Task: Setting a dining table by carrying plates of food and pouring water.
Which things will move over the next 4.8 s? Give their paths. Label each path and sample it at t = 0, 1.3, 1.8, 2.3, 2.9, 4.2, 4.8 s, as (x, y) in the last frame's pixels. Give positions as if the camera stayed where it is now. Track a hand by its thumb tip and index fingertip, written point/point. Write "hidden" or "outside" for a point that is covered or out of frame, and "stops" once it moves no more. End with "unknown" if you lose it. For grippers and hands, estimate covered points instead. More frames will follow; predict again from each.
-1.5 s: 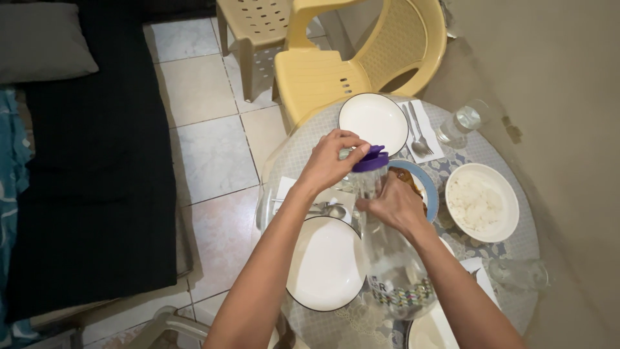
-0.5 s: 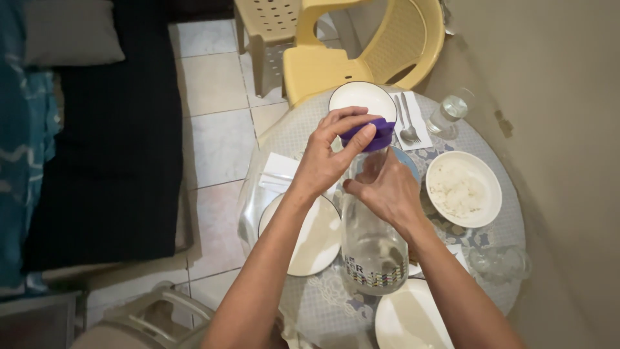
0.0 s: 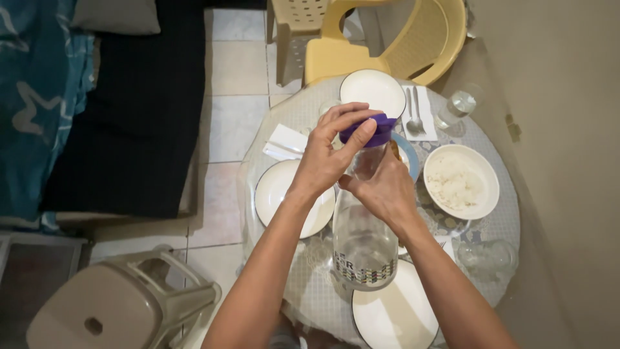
clear water carafe with purple lid: (366, 208) outside outside outside outside outside outside
left hand: (372, 129)/(377, 116) (499, 294)/(496, 272) outside outside (584, 280)/(571, 270) (559, 279)/(552, 272) (561, 278)/(552, 271)
right hand: (340, 181)/(367, 159) (454, 337)/(474, 303) outside/(574, 328) outside/(618, 326) (571, 330)/(585, 309) (572, 340)/(583, 325) (577, 341)/(586, 325)

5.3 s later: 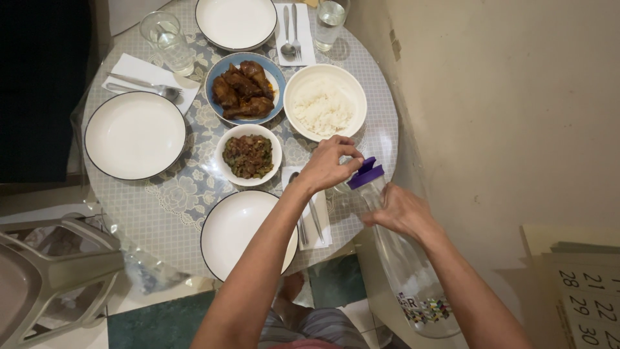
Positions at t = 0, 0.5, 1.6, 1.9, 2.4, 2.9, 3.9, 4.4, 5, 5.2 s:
clear water carafe with purple lid: (401, 248) (402, 248) (400, 248) (399, 246) (393, 236) (375, 224) (289, 137) (354, 65) (418, 12) (412, 1)
left hand: (358, 165)/(360, 161) (359, 163)/(360, 160) (361, 166)/(362, 163) (366, 162)/(363, 158) (385, 162)/(368, 152) (361, 138)/(355, 127) (258, 67)/(287, 38) outside outside outside
right hand: (369, 224)/(386, 207) (369, 224)/(387, 207) (369, 224)/(388, 209) (368, 222)/(388, 209) (362, 209)/(385, 189) (349, 207)/(371, 176) (254, 125)/(288, 78) (332, 44)/(368, 3) outside outside

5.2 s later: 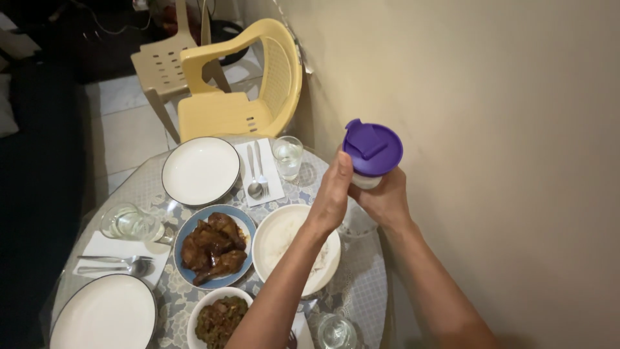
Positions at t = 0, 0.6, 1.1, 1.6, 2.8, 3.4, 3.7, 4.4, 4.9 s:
clear water carafe with purple lid: (362, 190) (363, 174) (364, 171) (363, 171) (328, 185) stops
left hand: (341, 155)/(360, 137) (345, 141)/(360, 130) (344, 139)/(358, 131) (344, 138)/(359, 134) (179, 309)/(163, 268) (147, 347)/(103, 305) outside/(103, 310) outside/(112, 311) outside/(115, 312)
right hand: (340, 180)/(354, 156) (340, 168)/(354, 148) (344, 165)/(354, 149) (344, 167)/(352, 154) (243, 298)/(270, 249) (195, 326)/(220, 274) (186, 336)/(204, 283) stops

